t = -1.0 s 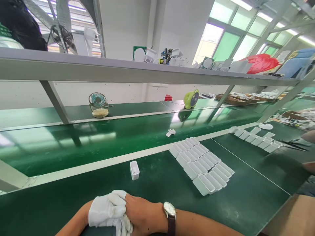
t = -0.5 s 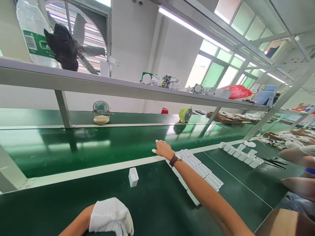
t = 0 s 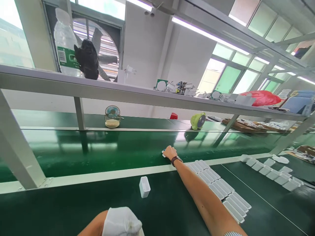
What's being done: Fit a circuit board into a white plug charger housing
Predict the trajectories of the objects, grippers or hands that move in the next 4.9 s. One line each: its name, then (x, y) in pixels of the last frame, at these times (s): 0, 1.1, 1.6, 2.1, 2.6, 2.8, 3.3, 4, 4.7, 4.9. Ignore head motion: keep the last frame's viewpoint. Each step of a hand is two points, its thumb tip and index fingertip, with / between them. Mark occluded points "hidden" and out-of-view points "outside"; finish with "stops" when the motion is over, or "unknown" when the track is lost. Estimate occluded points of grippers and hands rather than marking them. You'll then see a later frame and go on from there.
white charger housing: (145, 187) (144, 185) (128, 200) (129, 207) (130, 209) (129, 208) (131, 207) (134, 207) (134, 207) (131, 208)
circuit board with wired plug: (165, 153) (164, 181) (149, 198) (139, 205) (138, 205) (137, 205) (138, 203) (141, 200) (142, 198) (140, 200)
left hand: (139, 224)/outside (147, 195)/(142, 177) (129, 213)/(129, 188) (132, 219)/(133, 191) (132, 222)/(134, 193) (133, 222)/(134, 193) (134, 220)/(133, 194) (138, 227)/(132, 186) (139, 228)/(131, 186) (136, 216)/(134, 192)
right hand: (162, 149)/(165, 147) (162, 186)/(158, 172) (154, 204)/(149, 187) (150, 210)/(145, 188) (150, 212)/(145, 187) (150, 211)/(144, 187) (149, 213)/(146, 187) (153, 204)/(152, 179) (152, 207)/(151, 185) (152, 209)/(149, 188)

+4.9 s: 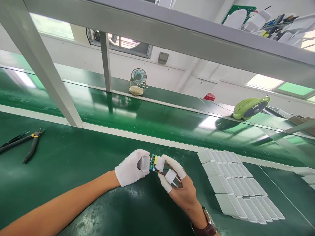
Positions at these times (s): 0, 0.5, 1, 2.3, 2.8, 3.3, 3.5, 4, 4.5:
white charger housing: (144, 164) (143, 166) (144, 166) (147, 166) (148, 166) (143, 161) (147, 158) (142, 162) (143, 163)
circuit board with wired plug: (157, 163) (153, 166) (151, 166) (153, 168) (149, 160) (144, 158) (150, 153) (143, 157) (145, 155)
left hand: (147, 171)/(148, 154) (147, 170)/(149, 155) (146, 170)/(150, 156) (148, 170)/(151, 159) (147, 162)/(149, 155) (148, 165)/(146, 147) (136, 153)/(139, 139) (141, 154)/(141, 143) (141, 156)/(140, 143)
right hand: (164, 173)/(166, 157) (160, 175)/(158, 157) (159, 174)/(157, 156) (155, 173)/(159, 155) (157, 171)/(150, 161) (152, 169)/(146, 162) (155, 164)/(150, 157) (148, 167)/(144, 158) (149, 164)/(147, 155)

